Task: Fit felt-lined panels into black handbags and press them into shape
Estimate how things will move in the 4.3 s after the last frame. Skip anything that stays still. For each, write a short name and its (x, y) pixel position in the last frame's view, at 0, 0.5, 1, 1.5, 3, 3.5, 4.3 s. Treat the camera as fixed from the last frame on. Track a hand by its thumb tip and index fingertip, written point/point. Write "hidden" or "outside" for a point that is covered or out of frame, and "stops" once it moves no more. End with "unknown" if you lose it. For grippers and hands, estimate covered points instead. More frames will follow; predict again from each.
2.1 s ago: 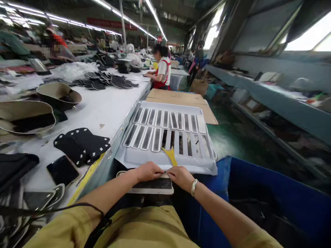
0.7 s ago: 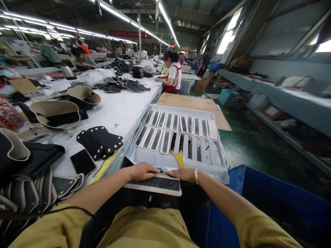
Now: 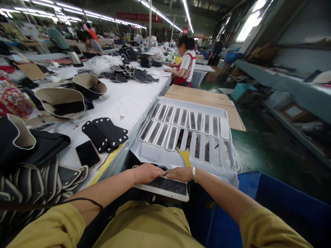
left hand: (158, 177)/(166, 176) (145, 169)/(151, 168) (144, 170)/(151, 171) (134, 167)/(141, 165) (135, 169)/(140, 168) (143, 169)/(141, 167) (174, 199)/(176, 199)
right hand: (166, 176)/(160, 175) (162, 173)/(156, 172) (152, 170)/(148, 170) (147, 168)/(144, 168) (159, 171)/(152, 168) (171, 177)/(167, 176) (187, 201)/(184, 201)

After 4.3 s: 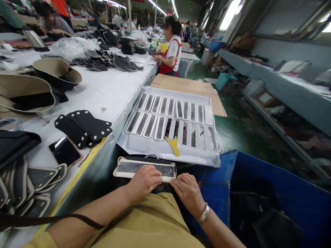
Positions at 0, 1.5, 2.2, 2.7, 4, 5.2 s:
black handbag with felt-lined panel: (146, 170) (147, 169) (146, 171) (145, 171) (144, 168) (141, 164)
left hand: (161, 183)/(163, 182) (165, 176)/(164, 179) (161, 176)/(161, 179) (151, 177)/(148, 179) (134, 174)/(132, 176) (119, 169)/(117, 170)
right hand: (173, 182)/(171, 182) (172, 179)/(173, 185) (168, 197)/(162, 184) (163, 195)/(159, 182) (148, 190)/(144, 176) (132, 185)/(130, 171)

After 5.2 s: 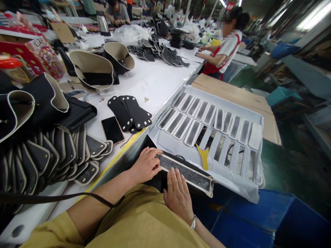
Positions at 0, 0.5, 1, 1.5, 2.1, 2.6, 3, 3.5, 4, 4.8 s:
black handbag with felt-lined panel: (182, 172) (180, 171) (181, 170) (184, 173) (184, 177) (183, 175) (183, 175) (183, 175) (183, 176) (187, 176)
yellow plastic scraper: (204, 156) (204, 156) (204, 156) (204, 156) (204, 156) (204, 156) (205, 157) (199, 155) (229, 185) (222, 201)
left hand: (159, 167)/(157, 167) (151, 165)/(152, 166) (152, 163)/(153, 165) (155, 164)/(157, 158) (186, 191)/(193, 165) (195, 197)/(200, 173) (196, 200)/(196, 169) (192, 195)/(197, 169) (207, 207)/(209, 175) (215, 195)/(217, 184)
right hand: (167, 188)/(168, 173) (161, 183)/(162, 169) (157, 177)/(156, 163) (175, 188)/(176, 173) (207, 204)/(204, 204) (207, 206)/(203, 223) (211, 164)/(213, 163) (203, 157)/(204, 158) (241, 182)/(230, 179) (231, 182)/(229, 193)

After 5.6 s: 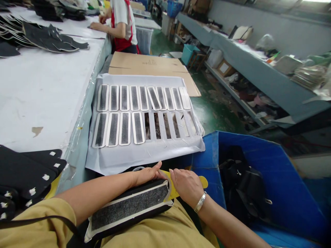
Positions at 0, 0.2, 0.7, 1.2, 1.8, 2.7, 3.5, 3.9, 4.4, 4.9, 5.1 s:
black handbag with felt-lined panel: (130, 206) (130, 207) (131, 206) (132, 207) (133, 209) (133, 209) (135, 208) (136, 207) (139, 206) (136, 208) (133, 205)
yellow plastic scraper: (180, 184) (180, 183) (179, 182) (179, 182) (180, 184) (179, 181) (181, 192) (191, 197) (186, 177) (164, 178) (137, 191)
left hand: (163, 162)/(167, 182) (163, 162)/(169, 185) (163, 163)/(169, 187) (163, 169)/(171, 186) (164, 170)/(170, 187) (162, 174)/(158, 183) (166, 184)/(171, 184) (164, 182)/(169, 182) (164, 183)/(165, 189) (97, 177)/(112, 173) (65, 206)/(96, 194)
right hand: (171, 172)/(175, 178) (171, 171)/(175, 178) (170, 170)/(173, 178) (168, 171)/(173, 178) (169, 174)/(173, 180) (166, 173)/(170, 177) (167, 180)/(173, 187) (173, 183)/(184, 193) (179, 154)/(173, 172) (155, 159)/(155, 175) (132, 173)/(140, 178)

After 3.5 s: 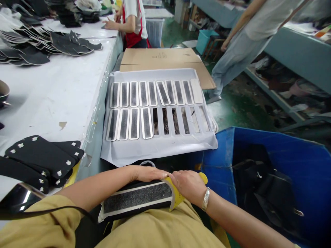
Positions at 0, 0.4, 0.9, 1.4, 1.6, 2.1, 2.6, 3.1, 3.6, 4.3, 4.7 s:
black handbag with felt-lined panel: (138, 197) (138, 196) (141, 196) (138, 197) (136, 194) (135, 198) (133, 197) (135, 196) (140, 193) (133, 198) (131, 198)
yellow plastic scraper: (182, 187) (191, 191) (183, 168) (165, 166) (144, 176) (120, 181) (110, 183) (107, 182) (107, 182) (120, 188) (78, 179)
left hand: (168, 178)/(174, 179) (167, 176)/(173, 177) (166, 177)/(168, 183) (104, 166)/(118, 163) (81, 188)/(105, 181) (86, 195)/(109, 185) (77, 198)/(113, 184) (85, 194)/(107, 186) (91, 198)/(105, 192) (92, 198)/(104, 185) (90, 203)/(102, 186)
right hand: (170, 175)/(177, 182) (175, 178)/(187, 190) (180, 149)/(173, 167) (155, 152)/(156, 168) (135, 165)/(144, 171) (102, 181)/(118, 178) (89, 185)/(107, 180) (87, 189)/(104, 181) (87, 193)/(105, 183) (101, 189)/(118, 183) (58, 164)/(73, 183)

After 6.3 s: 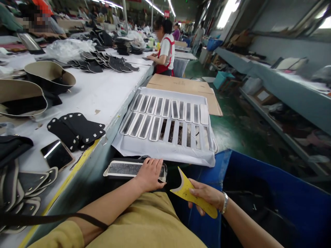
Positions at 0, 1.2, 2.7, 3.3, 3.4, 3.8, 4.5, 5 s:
yellow plastic scraper: (193, 194) (178, 179) (175, 180) (175, 180) (175, 180) (175, 181) (176, 186) (186, 177)
left hand: (166, 183)/(164, 160) (163, 179)/(168, 158) (162, 192)/(169, 163) (162, 190)/(168, 160) (162, 190)/(168, 159) (163, 191)/(168, 159) (161, 191)/(166, 155) (156, 184)/(163, 159)
right hand: (190, 190)/(184, 188) (172, 181)/(174, 180) (169, 179)/(170, 181) (168, 178)/(170, 181) (168, 178)/(170, 180) (168, 179)/(171, 181) (169, 179)/(170, 182) (181, 175)/(182, 183)

